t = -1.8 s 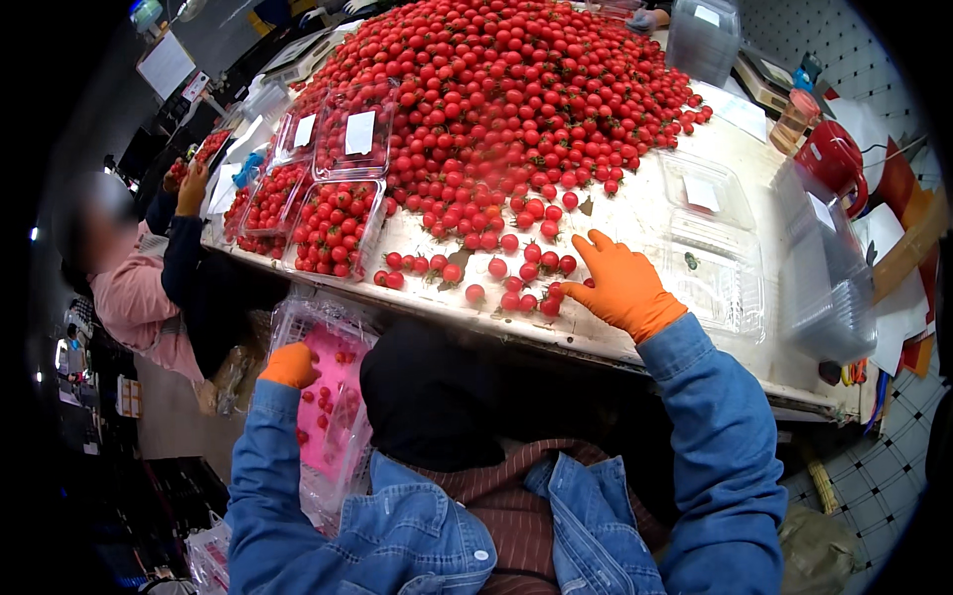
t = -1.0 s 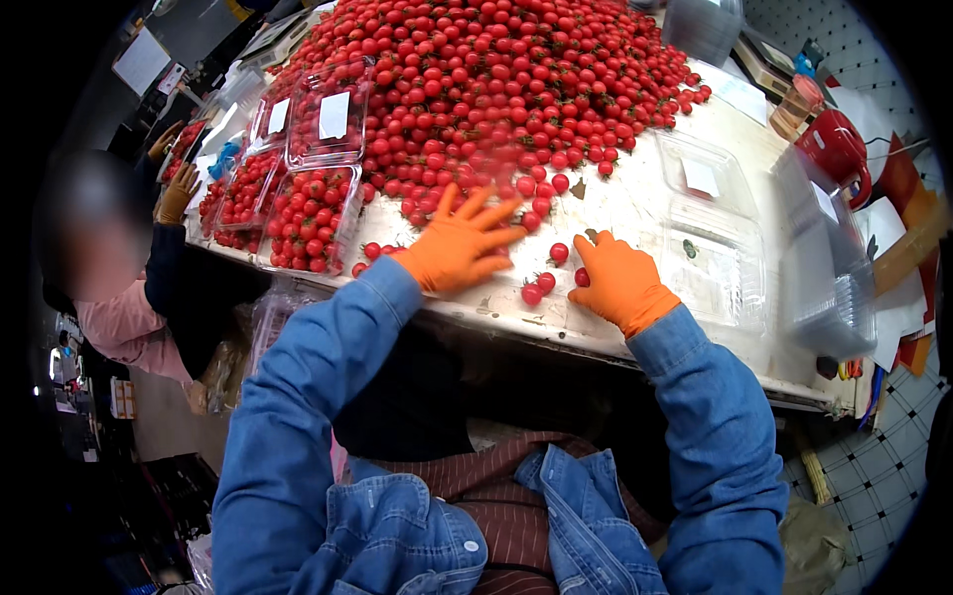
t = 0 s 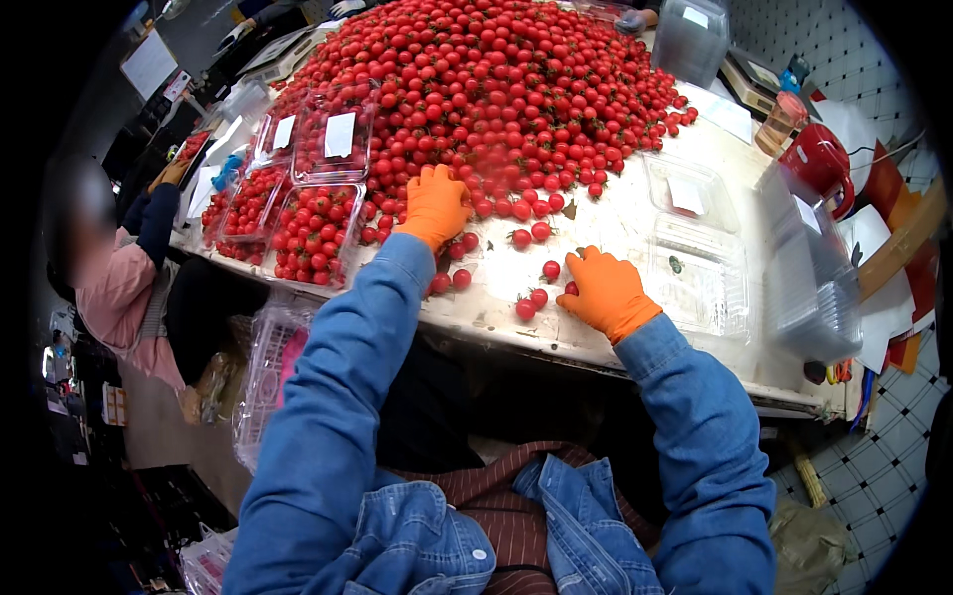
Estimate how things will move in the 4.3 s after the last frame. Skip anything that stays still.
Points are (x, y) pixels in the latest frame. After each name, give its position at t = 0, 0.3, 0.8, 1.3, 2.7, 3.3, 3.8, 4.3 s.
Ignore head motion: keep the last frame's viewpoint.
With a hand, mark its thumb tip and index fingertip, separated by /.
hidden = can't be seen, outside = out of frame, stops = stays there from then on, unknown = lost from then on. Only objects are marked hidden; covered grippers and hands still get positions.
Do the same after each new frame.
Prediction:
handful of cherry tomatoes: (545, 292) (545, 292) (545, 292) (540, 296) (605, 249) (673, 282) (682, 277) (682, 277)
handful of cherry tomatoes: hidden hidden hidden hidden hidden hidden (516, 258) (510, 300)
left hand: (468, 212)/(461, 201) (430, 184)/(427, 178) (308, 354)/(305, 336) (494, 297)/(515, 266) (597, 253)/(604, 233) (583, 223)/(587, 190) (506, 252)/(505, 201) (451, 310)/(461, 258)
right hand: (564, 299)/(575, 275) (559, 291)/(572, 269) (575, 299)/(583, 270) (554, 308)/(551, 257) (610, 252)/(606, 231) (676, 246)/(674, 224) (563, 241)/(553, 201) (580, 316)/(574, 273)

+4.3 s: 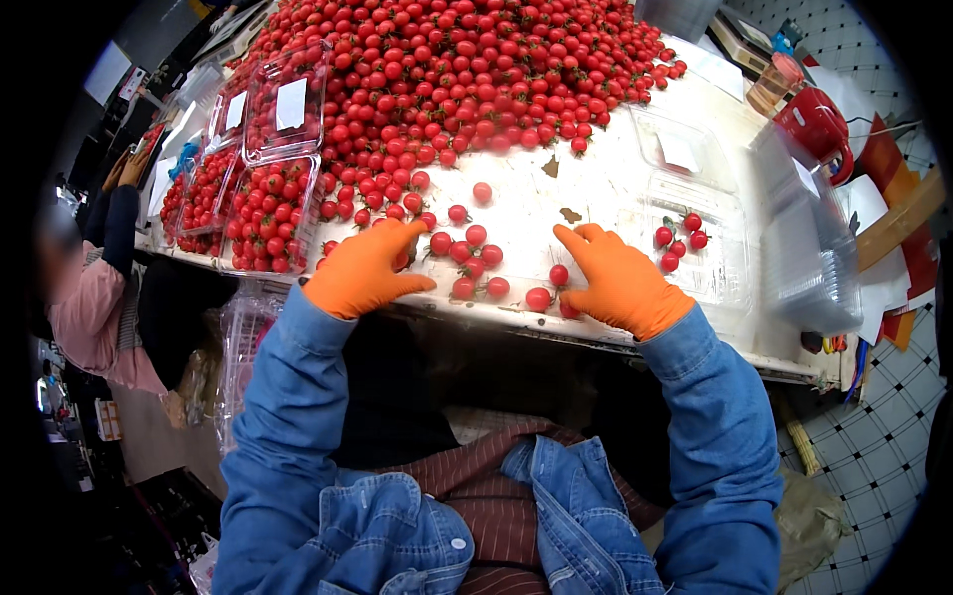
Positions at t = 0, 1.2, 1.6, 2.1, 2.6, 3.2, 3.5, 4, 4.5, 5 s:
handful of cherry tomatoes: (488, 271) (515, 221) (519, 210) (517, 226) (520, 226) (628, 221) (701, 259) hidden hidden hidden
red cherry tomato: hidden hidden hidden hidden hidden hidden hidden (494, 204) (494, 204) (473, 193)
left hand: (423, 286)/(430, 228) (512, 253)/(505, 192) (515, 231)/(509, 186) (496, 192)/(516, 201) (505, 197)/(521, 203) (620, 178)/(638, 192) (676, 181)/(681, 195) (273, 374)/(271, 374) (395, 255)/(395, 229) (468, 218)/(479, 184)
right hand: (567, 286)/(559, 238) (526, 243)/(530, 196) (533, 235)/(535, 190) (548, 207)/(527, 189) (547, 203)/(525, 190) (693, 198)/(687, 188) (742, 166)/(736, 154) (632, 203)/(648, 176) (595, 192)/(612, 163) (540, 209)/(552, 184)

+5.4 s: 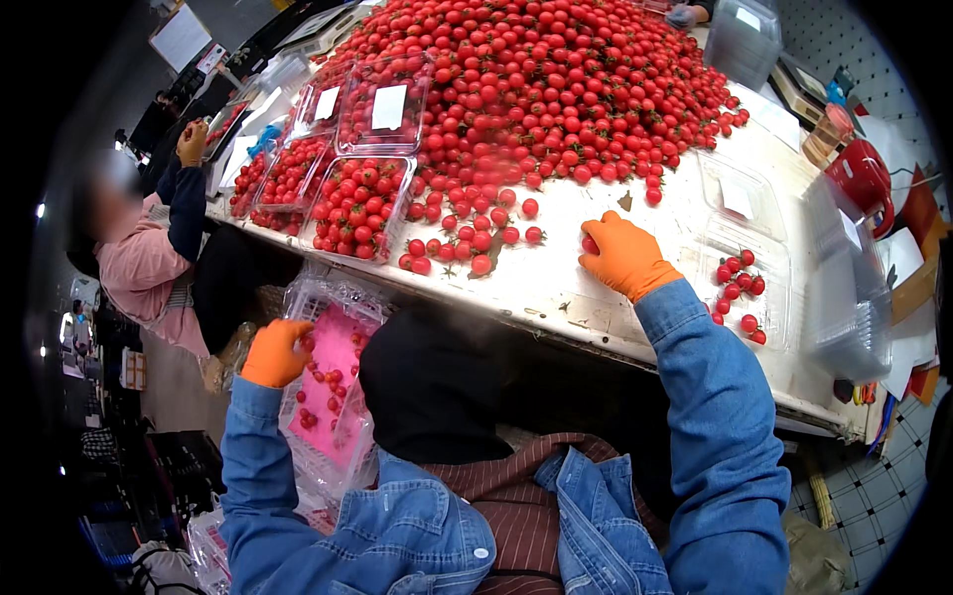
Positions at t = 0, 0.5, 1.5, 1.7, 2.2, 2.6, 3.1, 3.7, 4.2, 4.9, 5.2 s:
handful of cherry tomatoes: hidden hidden (510, 240) (510, 240) (510, 240) (510, 240) (510, 240) (545, 244) (575, 267) (579, 267) (592, 280)
left hand: (314, 344)/(319, 322) (498, 279)/(508, 220) (349, 311)/(345, 299) (476, 211)/(467, 198) (497, 186)/(497, 169) (327, 333)/(334, 308) (502, 197)/(483, 154) (531, 244)/(529, 215) (560, 279)/(571, 245) (533, 245)/(541, 201) (561, 288)/(581, 242)
right hand: (588, 256)/(592, 241) (589, 262)/(582, 234) (589, 250)/(579, 225) (589, 249)/(582, 228) (583, 251)/(573, 225) (582, 250)/(573, 223) (582, 252)/(571, 223) (581, 269)/(571, 223) (576, 246)/(574, 211) (635, 305)/(631, 254) (621, 289)/(621, 247)

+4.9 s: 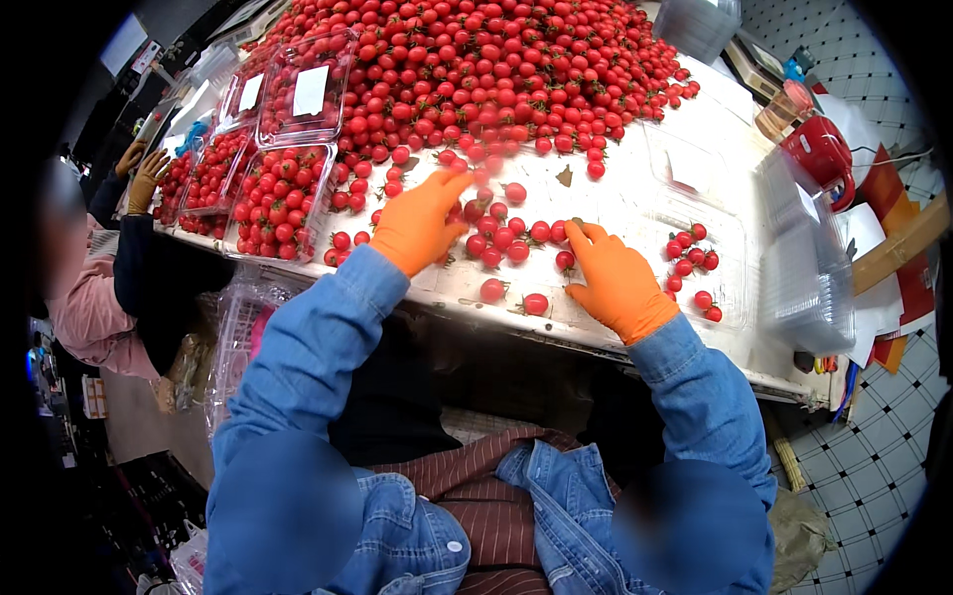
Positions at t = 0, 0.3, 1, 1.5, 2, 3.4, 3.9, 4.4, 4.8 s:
handful of cherry tomatoes: (514, 250) (528, 263) (514, 289) (514, 245) (528, 235) (688, 262) stops
handful of cherry tomatoes: hidden hidden hidden hidden hidden (517, 226) (503, 244) (504, 232) (492, 220)
left hand: (462, 230)/(469, 181) (495, 274)/(514, 224) (500, 318)/(508, 255) (516, 267)/(517, 215) (514, 209)/(526, 210) (505, 236)/(517, 187) (471, 289)/(468, 208) (503, 265)/(500, 194) (486, 180)/(503, 179)
right hand: (576, 286)/(569, 233) (560, 271)/(559, 227) (527, 326)/(530, 270) (524, 269)/(522, 223) (547, 222)/(530, 214) (567, 211)/(576, 168) (545, 291)/(552, 218) (507, 259)/(512, 211) (499, 219)/(494, 176)

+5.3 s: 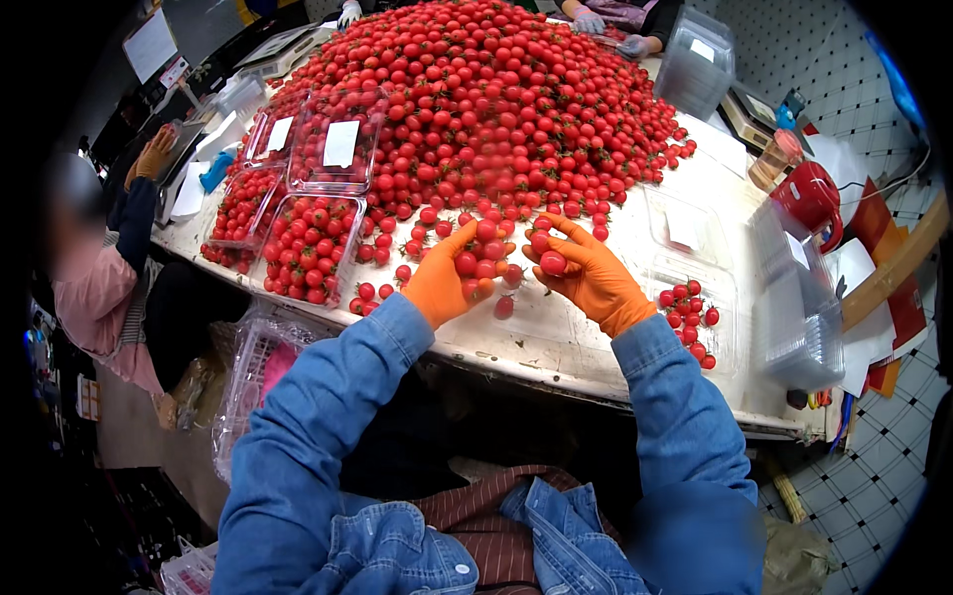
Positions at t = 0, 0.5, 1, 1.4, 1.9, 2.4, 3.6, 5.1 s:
handful of cherry tomatoes: (491, 253) (496, 248) (551, 256) (679, 323) hidden hidden hidden hidden
handful of cherry tomatoes: hidden hidden hidden hidden hidden (486, 280) (495, 311) (505, 261)
left hand: (468, 222)/(497, 231) (470, 213)/(508, 225) (551, 214)/(578, 228) (612, 187)/(650, 232) (503, 271)/(499, 225) (480, 218)/(469, 183) (469, 324)/(477, 279) (477, 225)/(514, 233)
right hand: (554, 238)/(545, 218) (581, 209)/(553, 218) (708, 223)/(689, 218) (735, 252)/(720, 252) (569, 339)/(578, 294) (509, 301)/(513, 276) (529, 331)/(527, 277) (542, 243)/(544, 206)

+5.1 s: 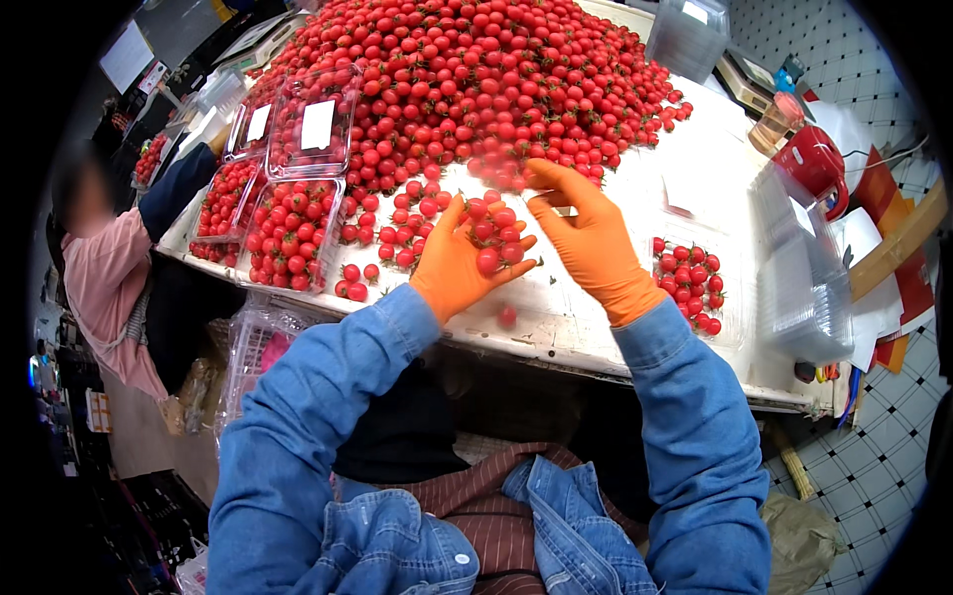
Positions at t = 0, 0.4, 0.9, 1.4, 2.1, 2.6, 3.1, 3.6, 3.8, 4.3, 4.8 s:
handful of cherry tomatoes: (493, 232) (510, 233) (580, 248) (696, 291) hidden hidden hidden hidden hidden hidden hidden
handful of cherry tomatoes: hidden hidden hidden (483, 230) (501, 244) (496, 290) (507, 294) (517, 250) (503, 241) (504, 236) (607, 238)
left hand: (460, 195)/(501, 201) (468, 190)/(525, 197) (547, 202)/(600, 216) (666, 188)/(680, 210) (478, 275)/(490, 215) (457, 290)/(468, 234) (492, 327)/(504, 266) (505, 241)/(520, 231) (488, 208)/(517, 222) (494, 209)/(509, 208) (583, 208)/(590, 209)
right hand: (527, 210)/(528, 171) (578, 210)/(580, 176) (588, 232)/(603, 214) (786, 196)/(775, 180) (496, 264)/(518, 205) (529, 303)/(534, 245) (513, 313)/(519, 270) (522, 263)/(522, 216) (511, 246)/(513, 191) (549, 237)/(555, 211) (492, 316)/(488, 266)

